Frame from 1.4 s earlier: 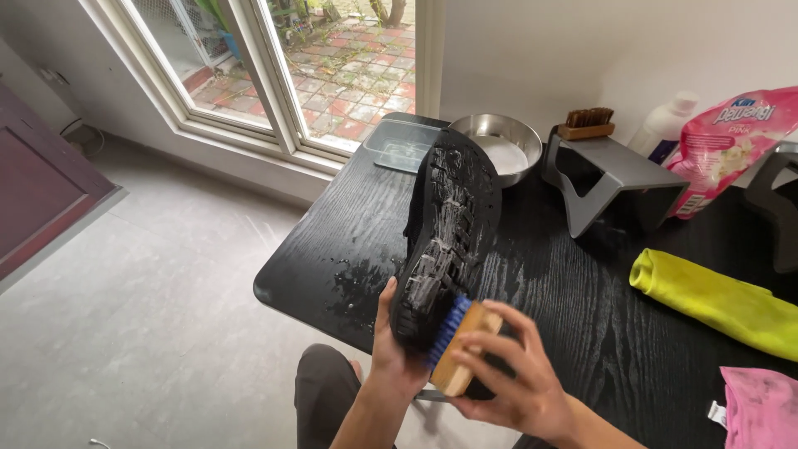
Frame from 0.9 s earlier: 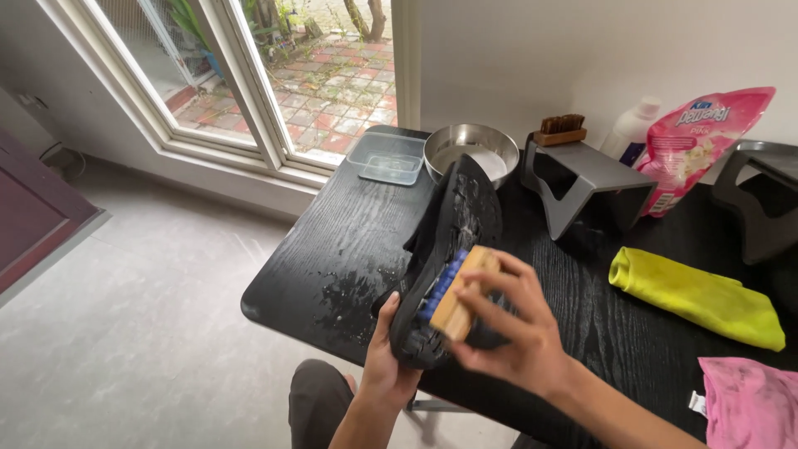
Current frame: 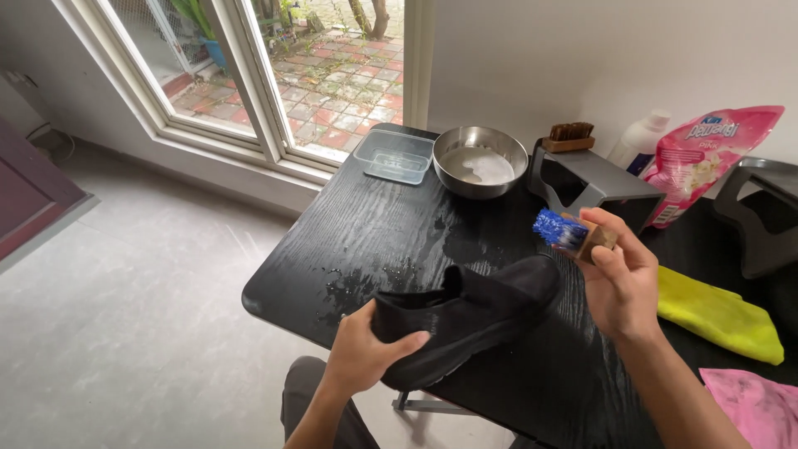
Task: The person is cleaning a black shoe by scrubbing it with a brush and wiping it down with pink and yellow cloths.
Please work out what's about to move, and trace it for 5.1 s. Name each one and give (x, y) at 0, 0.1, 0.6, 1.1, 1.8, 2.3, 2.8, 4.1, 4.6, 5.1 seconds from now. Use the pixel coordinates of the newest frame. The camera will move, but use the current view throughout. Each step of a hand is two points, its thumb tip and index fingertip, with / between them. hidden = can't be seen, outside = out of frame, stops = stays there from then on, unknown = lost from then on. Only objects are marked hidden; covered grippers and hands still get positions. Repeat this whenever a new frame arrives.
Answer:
black shoe: (464, 318) (476, 317) (464, 321) (464, 321) (464, 321) (479, 304) (447, 325) (426, 382) (433, 277) (407, 317)
wooden brush with blue bristles: (574, 233) (573, 233) (474, 244) (379, 215) (334, 228) stops
pink cloth: (754, 407) (754, 407) (754, 407) (754, 407) (754, 407) outside (773, 395) (494, 323) (571, 333) (685, 348)
left hand: (425, 334)/(409, 319) (434, 337)/(414, 312) (446, 289)/(384, 210) (381, 240)/(343, 195) (405, 282)/(392, 260) (466, 360)/(438, 330) (449, 297)/(424, 318) (422, 307)/(420, 320) (389, 281)/(400, 303) (368, 289)/(376, 298)
right hand: (595, 250)/(590, 212) (582, 259)/(585, 227) (446, 284)/(478, 258) (453, 281)/(493, 221) outside outside outside/(797, 382) (491, 404)/(492, 365) unknown

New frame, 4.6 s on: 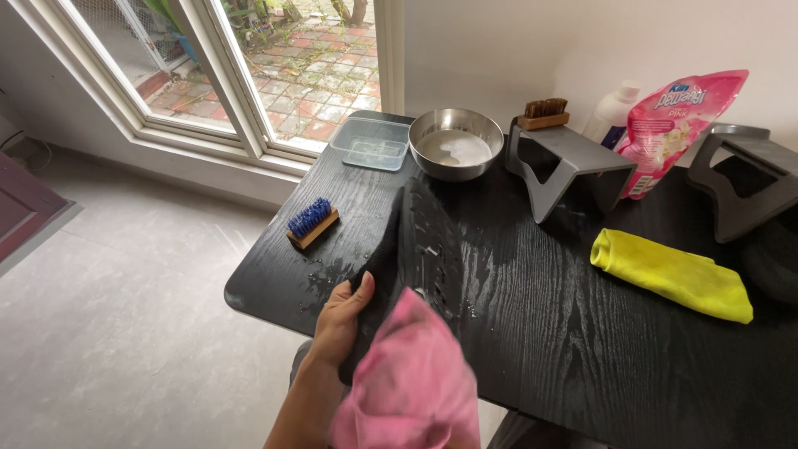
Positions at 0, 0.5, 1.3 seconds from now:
black shoe: (414, 268) (390, 309) (371, 284)
pink cloth: (522, 312) (625, 319) (454, 385)
left hand: (367, 275)/(379, 296) (345, 283)/(356, 292) (333, 262)/(343, 272)

